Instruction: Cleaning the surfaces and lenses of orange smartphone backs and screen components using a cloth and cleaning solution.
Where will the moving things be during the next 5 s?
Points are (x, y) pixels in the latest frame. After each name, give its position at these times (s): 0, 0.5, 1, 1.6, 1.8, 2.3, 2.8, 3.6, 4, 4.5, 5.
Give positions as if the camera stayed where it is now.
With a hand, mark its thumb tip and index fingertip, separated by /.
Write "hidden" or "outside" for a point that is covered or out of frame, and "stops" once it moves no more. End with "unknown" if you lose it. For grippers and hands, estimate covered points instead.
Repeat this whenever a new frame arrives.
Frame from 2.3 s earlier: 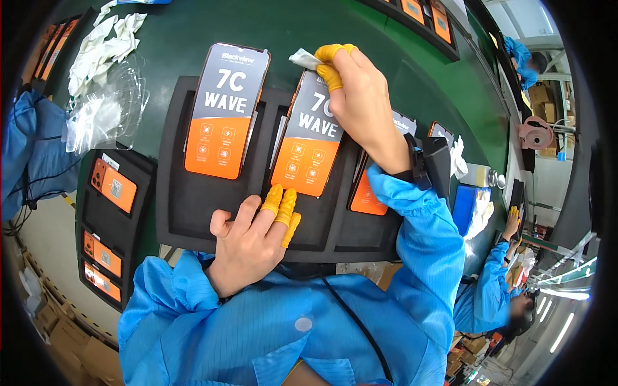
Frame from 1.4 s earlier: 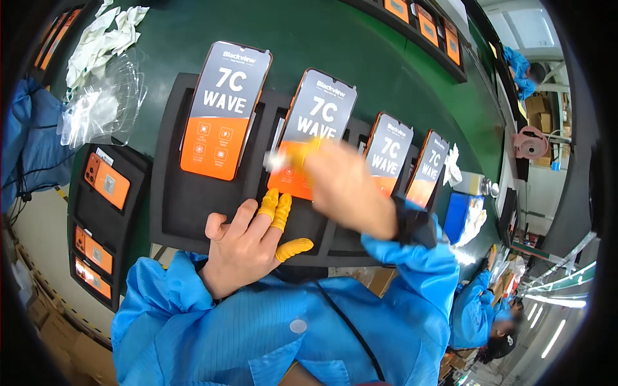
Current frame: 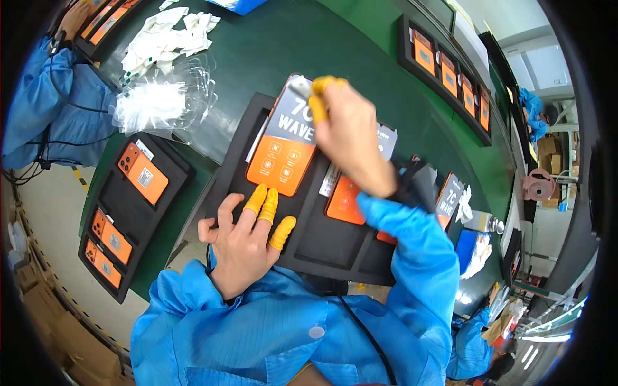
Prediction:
small folded white cloth: (300, 88) (265, 104) (260, 124) (263, 174) (308, 63) (258, 164) (384, 206) (441, 244) stops
white cleaning cloth: hidden hidden hidden hidden hidden hidden hidden (477, 258) (471, 228) (422, 200) (426, 202)
left hand: (282, 225)/(264, 213) (278, 222)/(267, 221) (276, 225)/(266, 222) (274, 212)/(268, 211) (277, 189)/(271, 186) (268, 197)/(263, 196) (260, 165)/(245, 179) (390, 226)/(396, 217) (431, 215)/(437, 204) (425, 198)/(425, 179) (420, 210)/(423, 191)
right hand: (322, 110)/(321, 94) (290, 123)/(287, 112) (288, 137)/(283, 127) (290, 184)/(281, 172) (326, 80)/(323, 66) (284, 170)/(277, 162) (398, 215)/(405, 203) (475, 255)/(483, 255) (484, 230)/(487, 222) (433, 192)/(429, 181) (437, 196)/(432, 184)

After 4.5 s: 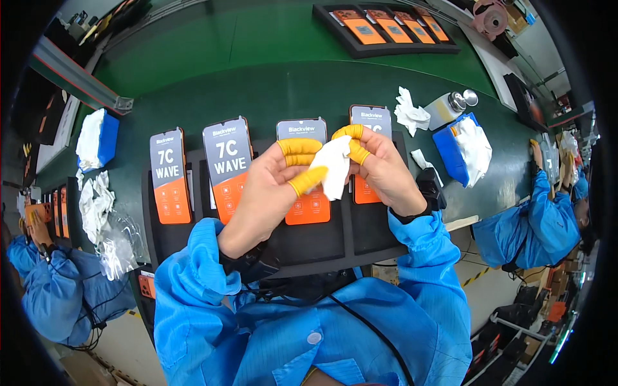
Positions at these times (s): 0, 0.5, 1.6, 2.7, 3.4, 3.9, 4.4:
white cleaning cloth: (333, 166) (341, 164) (333, 165) (319, 155) (303, 155) (320, 162) (320, 150)
left hand: (321, 169)/(316, 145) (329, 182)/(325, 158) (306, 164)/(308, 155) (272, 142)/(293, 138) (268, 133)/(301, 131) (266, 143)/(310, 132) (270, 136)/(306, 127)
right hand: (344, 145)/(331, 139) (352, 145)/(338, 137) (342, 148)/(328, 133) (355, 144)/(342, 132) (388, 137)/(372, 117) (335, 130)/(326, 115) (354, 112)/(337, 110)

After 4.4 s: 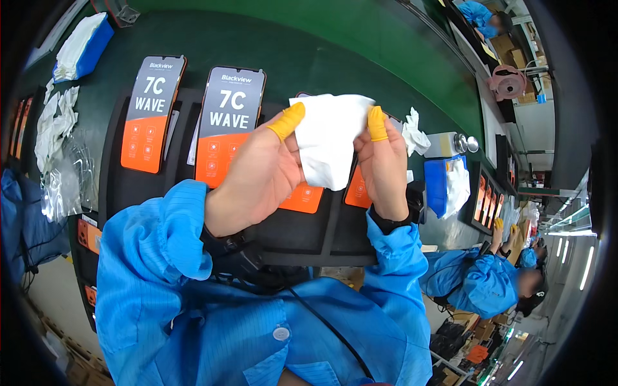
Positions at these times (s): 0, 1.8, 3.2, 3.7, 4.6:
white cleaning cloth: (329, 137) (319, 139) (300, 140) (296, 177) (458, 122)
left hand: (291, 103)/(326, 109) (308, 129)/(320, 125) (275, 118)/(290, 108) (273, 194)/(280, 148) (273, 260)/(283, 253)
right hand: (375, 114)/(356, 104) (327, 143)/(335, 109) (313, 130)/(306, 112) (312, 162)/(302, 151) (459, 137)/(462, 127)

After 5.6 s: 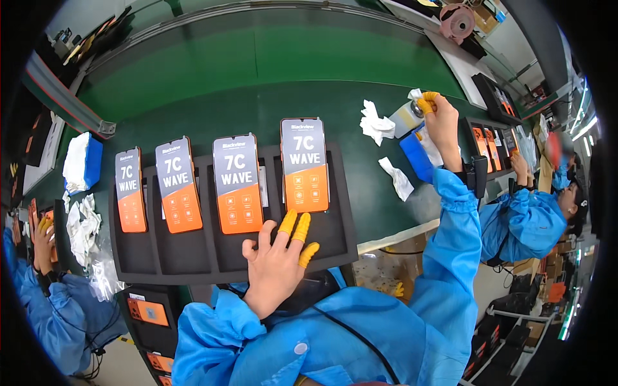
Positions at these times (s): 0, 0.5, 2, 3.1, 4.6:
white cleaning cloth: (415, 96) (343, 109) (303, 202) (233, 139) (219, 148)
left hand: (308, 250)/(299, 229) (309, 247)/(297, 229) (314, 250)/(303, 241) (261, 256)/(252, 252) (267, 256)/(259, 258)
right hand: (425, 106)/(424, 97) (359, 120)/(357, 107) (324, 205)/(310, 195) (252, 142)/(243, 133) (238, 151)/(226, 141)

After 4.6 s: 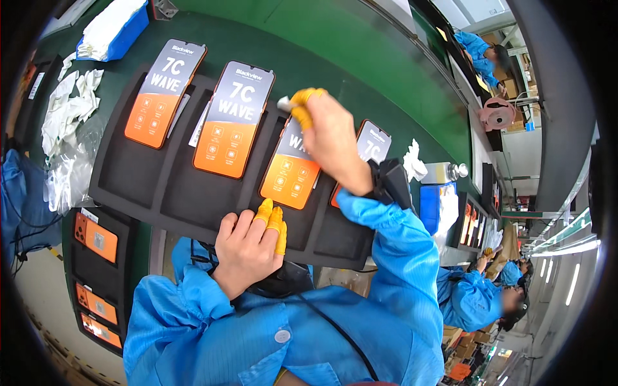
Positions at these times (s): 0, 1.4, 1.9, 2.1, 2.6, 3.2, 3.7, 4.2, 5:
white cleaning cloth: (286, 103) (220, 87) (246, 80) (215, 188) (203, 160) (184, 54) (149, 62) (167, 82) (156, 200)
left hand: (276, 234)/(268, 232) (236, 229)/(224, 219) (234, 228)/(223, 220) (233, 232)/(219, 218) (237, 227)/(225, 216) (174, 206)/(165, 190) (176, 210)/(166, 203) (178, 209)/(166, 195) (181, 230)/(176, 223)
right hand: (301, 117)/(299, 102) (244, 97)/(236, 85) (258, 102)/(256, 90) (242, 200)/(230, 188) (228, 168)/(219, 157) (206, 63)/(200, 50) (160, 68)/(161, 63) (185, 89)/(179, 79) (169, 200)/(162, 190)

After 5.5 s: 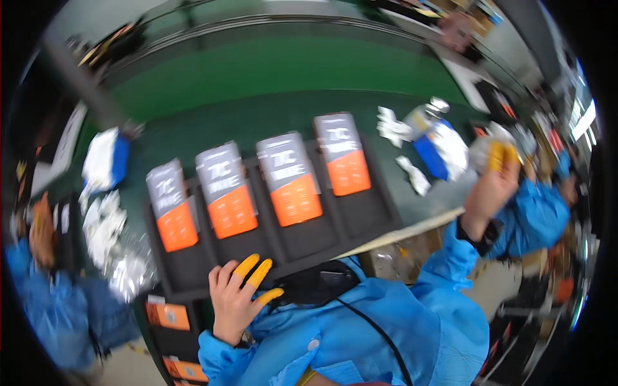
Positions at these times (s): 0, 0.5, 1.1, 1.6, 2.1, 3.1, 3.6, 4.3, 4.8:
orange smartphone: (171, 206) (171, 206) (171, 206) (171, 206) (171, 206) (192, 194) (191, 197) (187, 200) (197, 199)
orange smartphone: (226, 190) (226, 190) (226, 190) (226, 190) (226, 190) (245, 178) (248, 174) (238, 172) (248, 170)
orange smartphone: (289, 179) (289, 179) (282, 173) (253, 176) (286, 170) (316, 158) stops
orange smartphone: (342, 154) (342, 154) (341, 158) (372, 149) (349, 153) (358, 143) stops
white cleaning cloth: (491, 143) (456, 139) hidden hidden hidden hidden hidden hidden hidden
left hand: (273, 290)/(263, 267) (261, 272)/(255, 251) (301, 192)/(280, 177) (236, 191)/(233, 170) (262, 185)/(249, 161) (198, 218)/(186, 205) (205, 210)/(184, 192) (173, 220)/(171, 207) (177, 262)/(165, 242)
right hand: (492, 151)/(498, 139) (454, 142)/(461, 135) (322, 174)/(331, 152) (378, 161)/(390, 130) (367, 157)/(375, 131) (241, 217)/(237, 207) (239, 216)/(238, 199) (259, 186)/(260, 173) (260, 182)/(261, 171)

